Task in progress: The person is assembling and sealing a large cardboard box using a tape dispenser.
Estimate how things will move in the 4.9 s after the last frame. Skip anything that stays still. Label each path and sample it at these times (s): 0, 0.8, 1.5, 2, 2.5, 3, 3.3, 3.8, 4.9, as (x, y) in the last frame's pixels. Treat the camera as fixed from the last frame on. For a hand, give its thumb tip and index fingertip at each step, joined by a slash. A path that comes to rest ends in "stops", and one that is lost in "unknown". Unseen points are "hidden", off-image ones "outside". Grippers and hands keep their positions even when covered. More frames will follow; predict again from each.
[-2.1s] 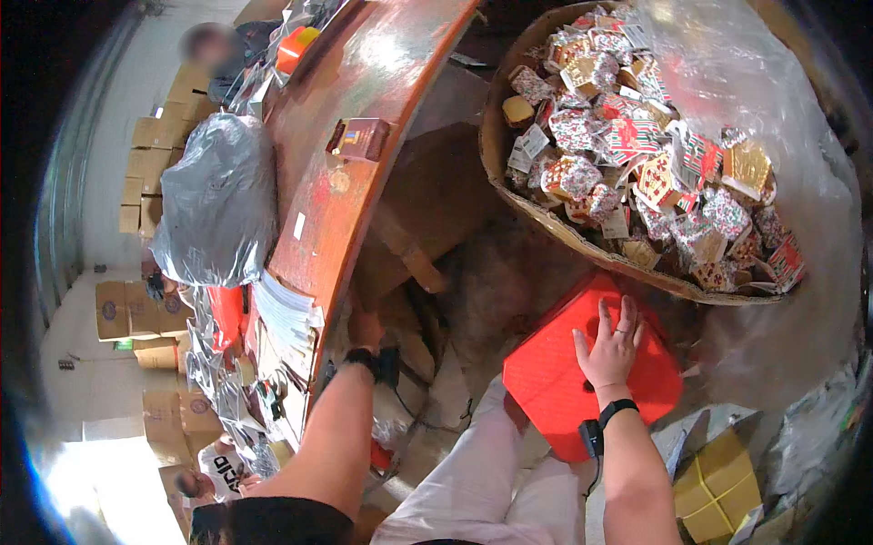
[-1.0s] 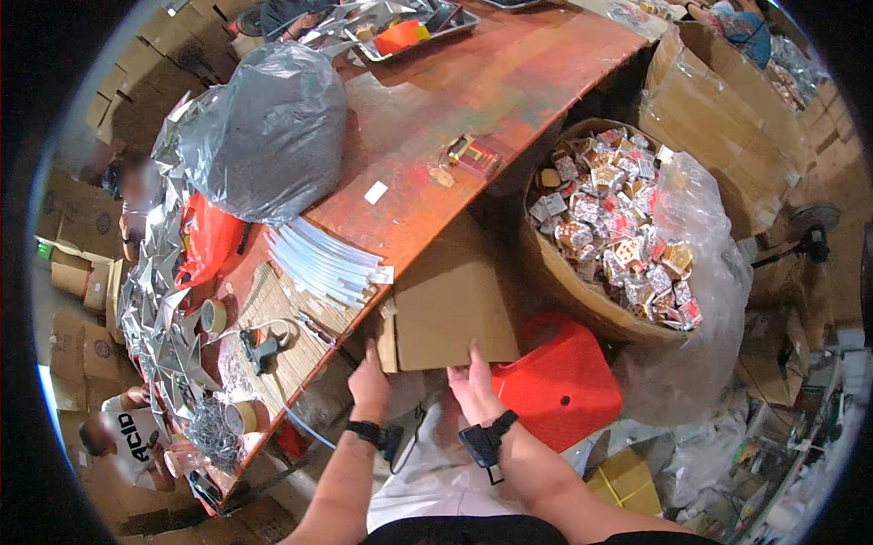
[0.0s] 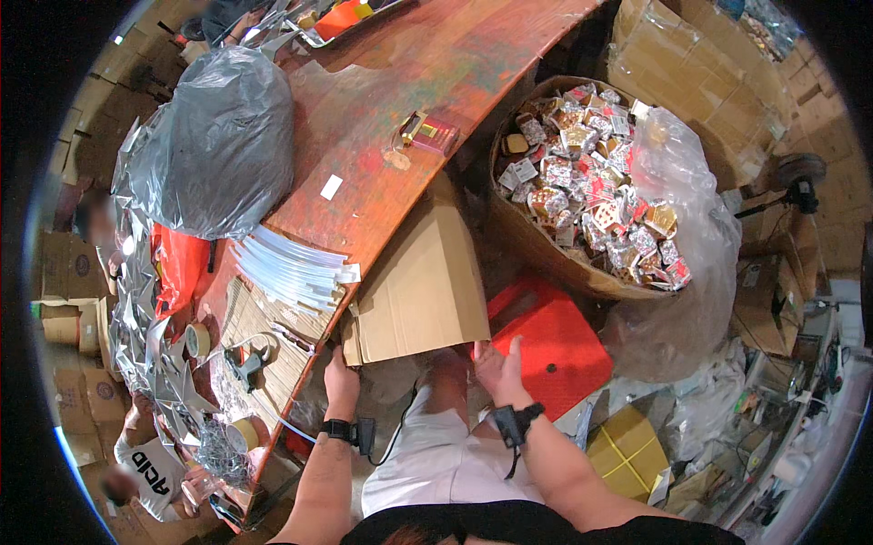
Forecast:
large cardboard box: (416, 283) (436, 281) (459, 325) (480, 309) (508, 323) (500, 346) (507, 355) (484, 488) (456, 520)
left hand: (348, 360)/(341, 345) (376, 369)/(378, 358) (417, 417)/(413, 405) (471, 418)/(465, 399) (453, 393)/(470, 388) (432, 412)/(444, 409) (485, 421)/(498, 413) (462, 531)/(472, 524) outside/(513, 539)
right hand: (518, 333)/(490, 329) (512, 356)/(499, 354) (567, 417)/(559, 425) (550, 398)/(562, 369) (598, 432)/(599, 406) (602, 444)/(599, 416) (676, 426)/(670, 397) (690, 495)/(683, 469) (553, 540)/(553, 521)

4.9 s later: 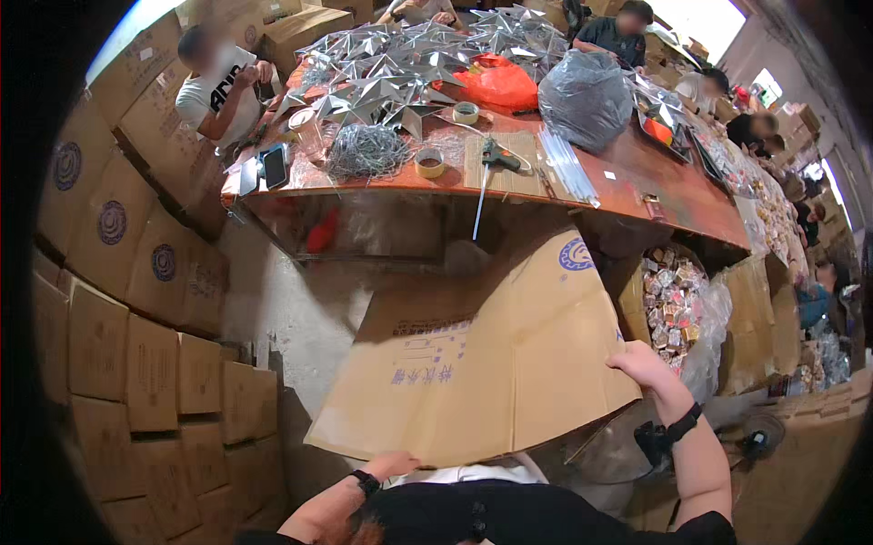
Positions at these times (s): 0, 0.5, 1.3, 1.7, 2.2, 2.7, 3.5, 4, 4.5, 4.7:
large cardboard box: (477, 354) (507, 346) (477, 355) (352, 336) (268, 343) (288, 353) (306, 398) (311, 400) (306, 405) (296, 399)
left hand: (425, 456)/(422, 450) (519, 423)/(518, 419) (463, 318)/(463, 318) (387, 360)/(380, 356) (400, 439)/(394, 444) (404, 437)/(394, 425) (302, 410)/(303, 394) (282, 399)/(288, 390) (247, 400)/(270, 374) (253, 407)/(271, 385)
right hand: (610, 363)/(605, 362) (626, 394)/(636, 390) (555, 445)/(557, 438) (532, 445)/(529, 423) (300, 289)/(292, 218) (170, 342)/(170, 289) (506, 342)/(521, 330) (478, 420)/(482, 403) (459, 393)/(450, 375) (459, 373)/(442, 365)

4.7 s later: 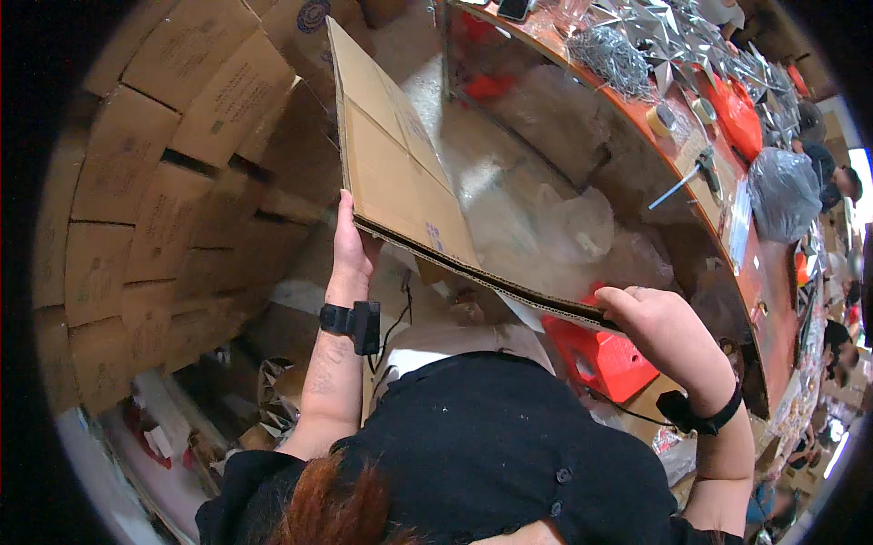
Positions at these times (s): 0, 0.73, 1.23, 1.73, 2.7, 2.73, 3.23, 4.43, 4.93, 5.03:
large cardboard box: (416, 218) (481, 200) (514, 169) (470, 189) (482, 201) (483, 197) (447, 175) (484, 198) (494, 228) (493, 237)
left hand: (339, 193)/(373, 183) (335, 223)/(337, 224) (252, 277)/(255, 269) (204, 384)/(197, 342) (291, 346)/(303, 326) (292, 342)/(303, 322) (280, 365)/(290, 341) (319, 361)/(325, 315) (457, 404)/(452, 385) (473, 416)/(449, 411)
right hand: (620, 321)/(615, 303) (691, 295)/(690, 285) (771, 244)/(767, 244) (776, 247)/(772, 255) (686, 253)/(708, 192) (679, 234)/(700, 173) (626, 117)/(642, 130) (628, 238)/(628, 211) (646, 266)/(647, 245) (654, 264)/(654, 244)

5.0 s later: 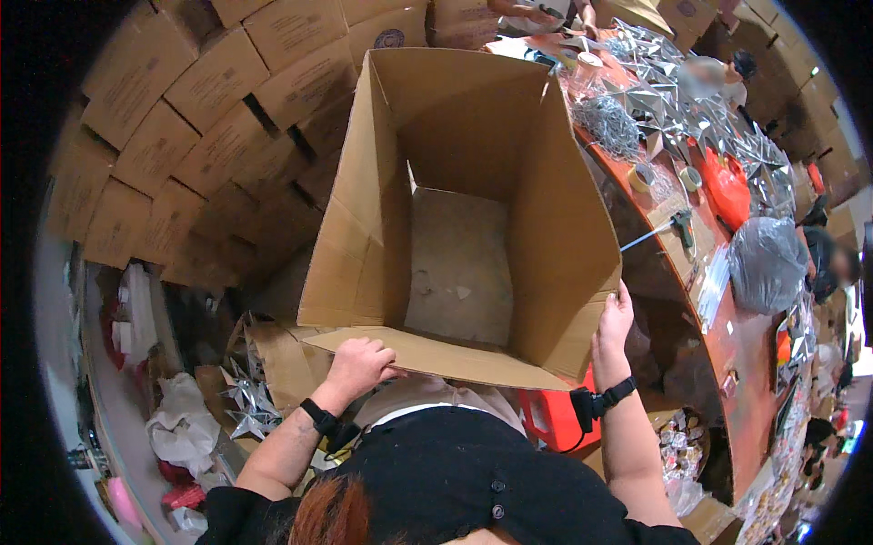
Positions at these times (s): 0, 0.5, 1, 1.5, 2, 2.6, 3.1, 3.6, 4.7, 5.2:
large cardboard box: (461, 225) (462, 227) (464, 223) (500, 226) (491, 236) (466, 239) (433, 234) (473, 248) stops
left hand: (403, 374)/(384, 362) (413, 297)/(423, 261) (432, 219)/(426, 217) (416, 76)/(409, 45) (425, 87)/(418, 81) (423, 182)/(422, 170) (310, 185)/(296, 153) (430, 297)/(429, 260) (376, 309)/(360, 265) (375, 320)/(361, 272)
right hand: (609, 292)/(612, 275) (586, 322)/(598, 302) (567, 340)/(582, 321) (585, 368)/(591, 362) (569, 360)/(578, 355) (543, 353)/(558, 345) (461, 354)/(468, 319) (485, 346)/(494, 318) (490, 337)/(541, 345) (490, 353)/(540, 345)

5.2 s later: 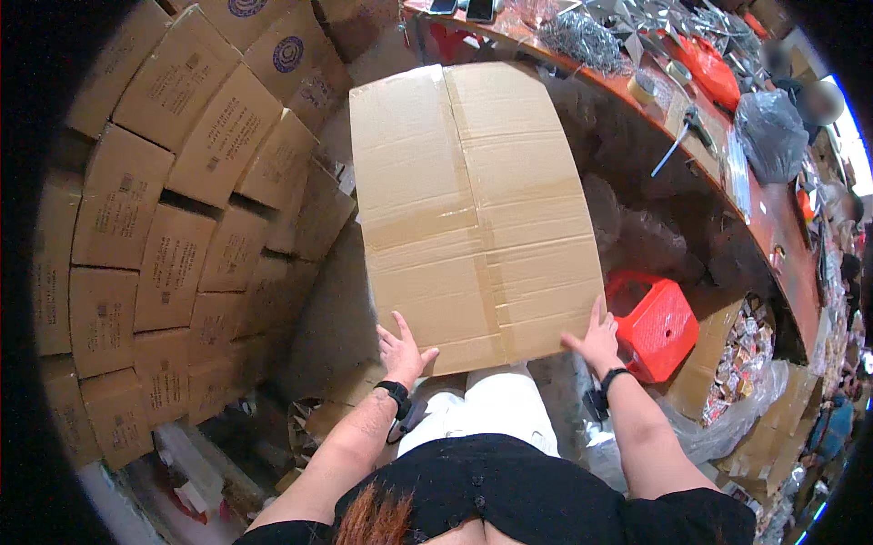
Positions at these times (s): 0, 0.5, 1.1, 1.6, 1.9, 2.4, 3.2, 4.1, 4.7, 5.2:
large cardboard box: (475, 225) (462, 216) (463, 209) (445, 217) (455, 213) (460, 204) stops
orange tape dispenser: (805, 204) (805, 204) (805, 204) (805, 204) (805, 204) (805, 204) (806, 197) (814, 226) (795, 327) (759, 351)
left hand: (434, 354)/(393, 313) (424, 354)/(383, 311) (414, 340)/(411, 300) (444, 368)/(453, 337) (528, 333)/(514, 314) (709, 238)/(705, 214) (724, 223)/(728, 195) (724, 223)/(729, 197) (825, 321)/(820, 304) (757, 321)/(758, 331)
right hand: (569, 330)/(612, 299) (554, 351)/(587, 296) (537, 344)/(573, 292) (599, 371)/(596, 351) (712, 413)/(707, 413) (757, 418)/(750, 415) (807, 204)/(812, 205) (810, 234)/(818, 231) (787, 354)/(803, 332) (757, 392)/(761, 362)

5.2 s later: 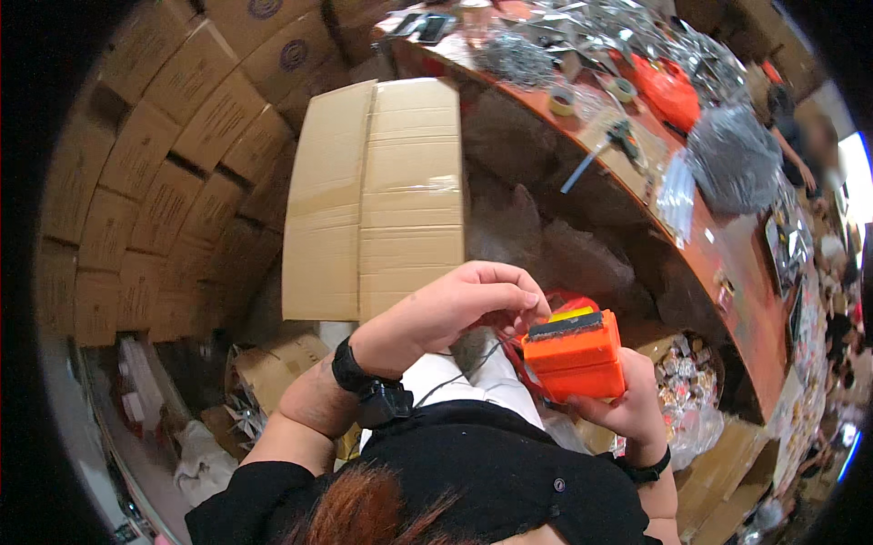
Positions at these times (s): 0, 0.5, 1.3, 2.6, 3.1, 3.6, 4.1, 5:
orange tape dispenser: (573, 352) (334, 340) (331, 345) (328, 281) (362, 161) (384, 152) (386, 133) (383, 117)
left hand: (534, 298)/(542, 314) (323, 324)/(326, 327) (216, 285)/(216, 282) (307, 182)/(308, 179) (381, 93)/(379, 96) (396, 90)/(393, 95) (408, 84)/(406, 90) (377, 107)/(377, 107)
right hand: (567, 405)/(579, 367) (330, 372)/(358, 349) (326, 364)/(341, 353) (311, 279)/(328, 285) (350, 153)/(363, 164) (376, 140)/(382, 152) (379, 120)/(383, 133) (376, 104)/(379, 119)

